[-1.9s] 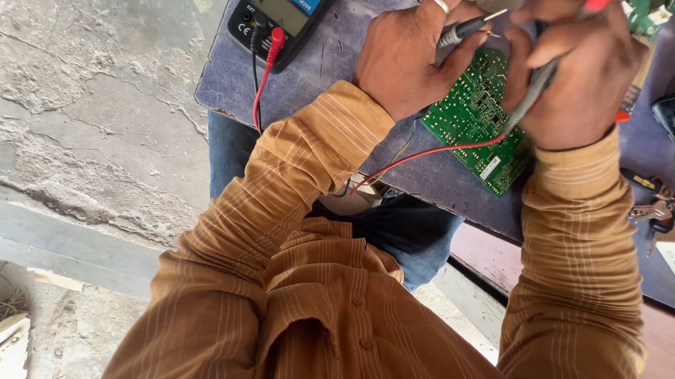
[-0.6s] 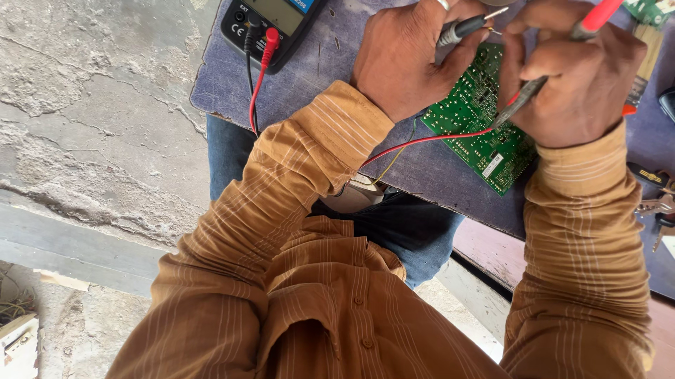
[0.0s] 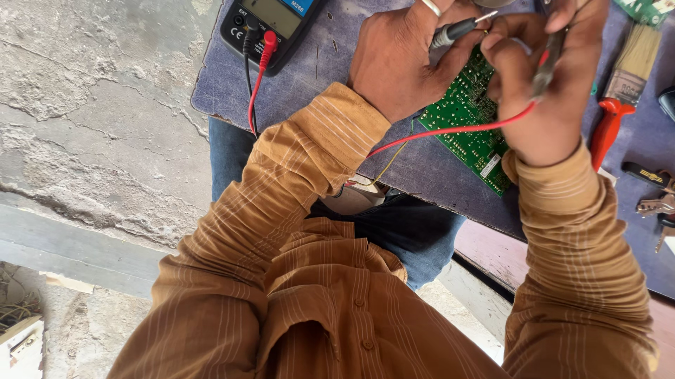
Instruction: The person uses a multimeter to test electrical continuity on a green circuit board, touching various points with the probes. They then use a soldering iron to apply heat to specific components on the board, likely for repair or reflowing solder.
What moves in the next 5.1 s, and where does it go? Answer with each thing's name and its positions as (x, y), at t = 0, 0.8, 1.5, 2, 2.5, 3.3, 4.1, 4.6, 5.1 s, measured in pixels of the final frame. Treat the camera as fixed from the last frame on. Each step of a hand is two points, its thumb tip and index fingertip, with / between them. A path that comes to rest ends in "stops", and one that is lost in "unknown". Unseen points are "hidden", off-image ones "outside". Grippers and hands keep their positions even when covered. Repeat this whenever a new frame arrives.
black multimeter probe: (455, 31) (459, 19) (457, 19) outside (413, 7) (445, 42) (427, 33) (421, 31) (413, 23)
red multimeter probe: (551, 55) (553, 50) (567, 33) (596, 31) (591, 61) (596, 70) hidden hidden (557, 35)
thin red wire: hidden hidden hidden (481, 43) (481, 43) (481, 43) hidden hidden (495, 29)
thin yellow wire: (484, 31) (491, 17) hidden hidden (490, 16) (490, 24) hidden hidden hidden
left hand: (473, 40)/outside (477, 26)/outside (465, 21)/outside outside outside (477, 37)/(482, 17) (460, 18)/(457, 28) (458, 14)/(436, 34) (476, 24)/(467, 22)
right hand: (503, 48)/(549, 29) (522, 30)/(554, 26) (530, 23)/(559, 10) (601, 29)/outside (560, 33)/(560, 21) (560, 24)/(541, 43) (572, 21)/(550, 44) (558, 32)/(560, 42) (530, 40)/(555, 39)

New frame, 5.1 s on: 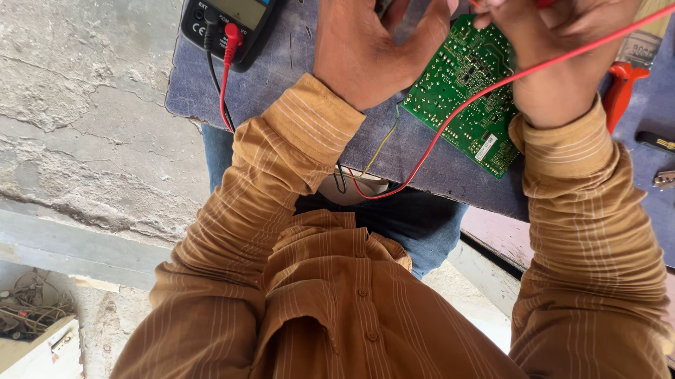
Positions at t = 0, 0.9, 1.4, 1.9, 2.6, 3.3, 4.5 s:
black multimeter probe: (383, 6) outside hidden hidden (436, 8) (432, 7) (419, 11)
red multimeter probe: (543, 3) outside hidden hidden (549, 69) (567, 65) (514, 91)
thin red wire: (474, 3) outside hidden hidden (483, 12) hidden hidden
left hand: (450, 0)/(439, 0) outside (394, 80)/(382, 74) outside (460, 18)/(458, 7) (462, 2)/outside outside/(438, 7)
right hand: (515, 11)/(541, 8) (459, 32)/(530, 12) unknown

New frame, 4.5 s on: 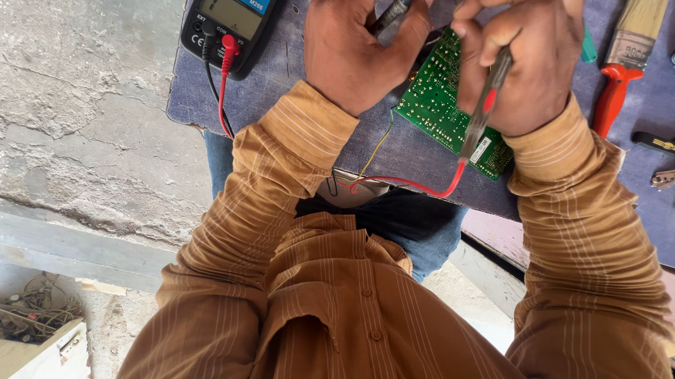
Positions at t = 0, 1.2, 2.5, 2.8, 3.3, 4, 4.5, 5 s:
black multimeter probe: (391, 14) (387, 13) (397, 12) (392, 14) (389, 21) (389, 26) (414, 28) (390, 28)
red multimeter probe: (491, 89) (492, 71) (555, 31) (557, 27) (501, 95) (472, 94) (507, 19) (487, 94)
green circuit board: (456, 102) (456, 102) (456, 102) (456, 102) (456, 102) (456, 102) (456, 102) (463, 123)
left hand: (424, 1)/(409, 10) (421, 9)/(410, 6) (430, 6)/(426, 2) (426, 3)/(423, 0) (430, 7)/(425, 10) (428, 9)/(419, 20) (445, 23)/(439, 14) (434, 14)/(424, 19)
right hand: (482, 36)/(496, 54) (466, 31)/(490, 53) (479, 24)/(506, 38) (476, 29)/(500, 40) (474, 33)/(500, 50) (474, 36)/(484, 60) (473, 42)/(481, 40) (481, 33)/(503, 39)

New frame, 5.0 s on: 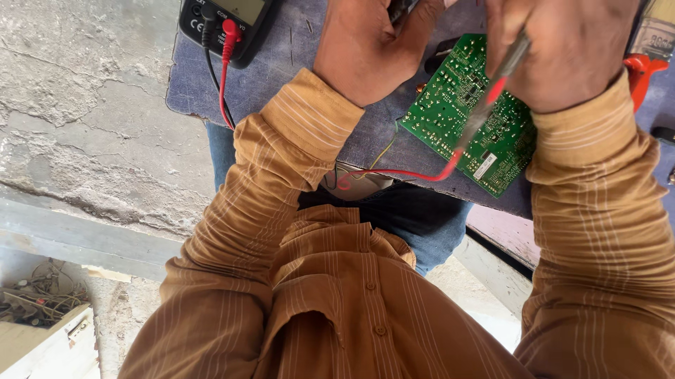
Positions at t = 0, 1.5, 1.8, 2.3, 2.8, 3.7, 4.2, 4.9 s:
black multimeter probe: (398, 9) (398, 10) (402, 11) (394, 11) (418, 8) (408, 6) (405, 5) (382, 6)
red multimeter probe: (500, 82) (499, 61) (495, 74) (488, 92) (513, 66) (573, 3) (521, 76) hidden
green circuit board: (472, 114) (465, 121) stops
left hand: outside outside outside/(429, 2) outside/(428, 10) (459, 2)/outside outside outside outside
right hand: (496, 16)/(520, 22) (481, 28)/(489, 33) (471, 47)/(489, 48) (488, 39)/(506, 54) (461, 53)/(493, 48) (494, 15)/(520, 16) (502, 16)/(523, 15) outside/(535, 16)

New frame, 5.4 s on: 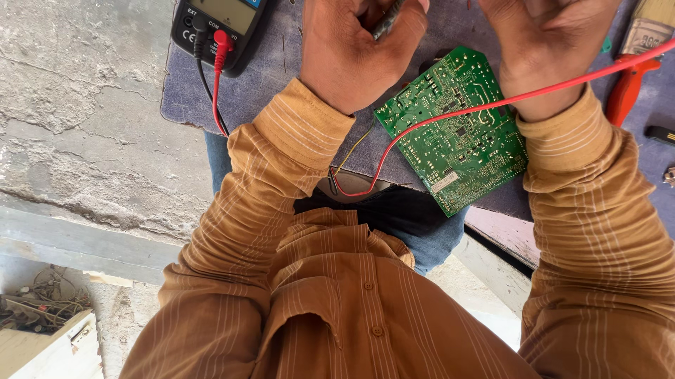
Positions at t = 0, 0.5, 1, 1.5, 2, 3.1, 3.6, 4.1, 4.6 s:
left hand: outside/(417, 2) outside/(407, 14) outside/(393, 23) outside/(406, 11) outside/(409, 10) outside outside stops
right hand: outside/(517, 24) outside outside/(544, 23) outside/(525, 26) outside/(523, 23) outside/(503, 21) (476, 8)/(490, 23) (478, 7)/(492, 16) (478, 9)/(493, 12)

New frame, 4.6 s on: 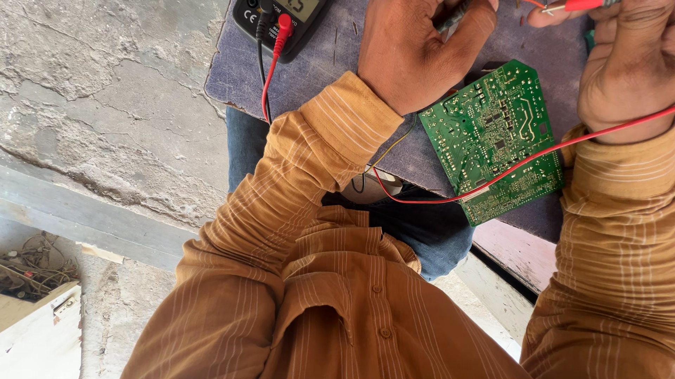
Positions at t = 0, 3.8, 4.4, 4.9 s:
right hand: (541, 27)/(559, 31) (523, 39)/(545, 46) (531, 39)/(551, 49) (522, 43)/(539, 57)

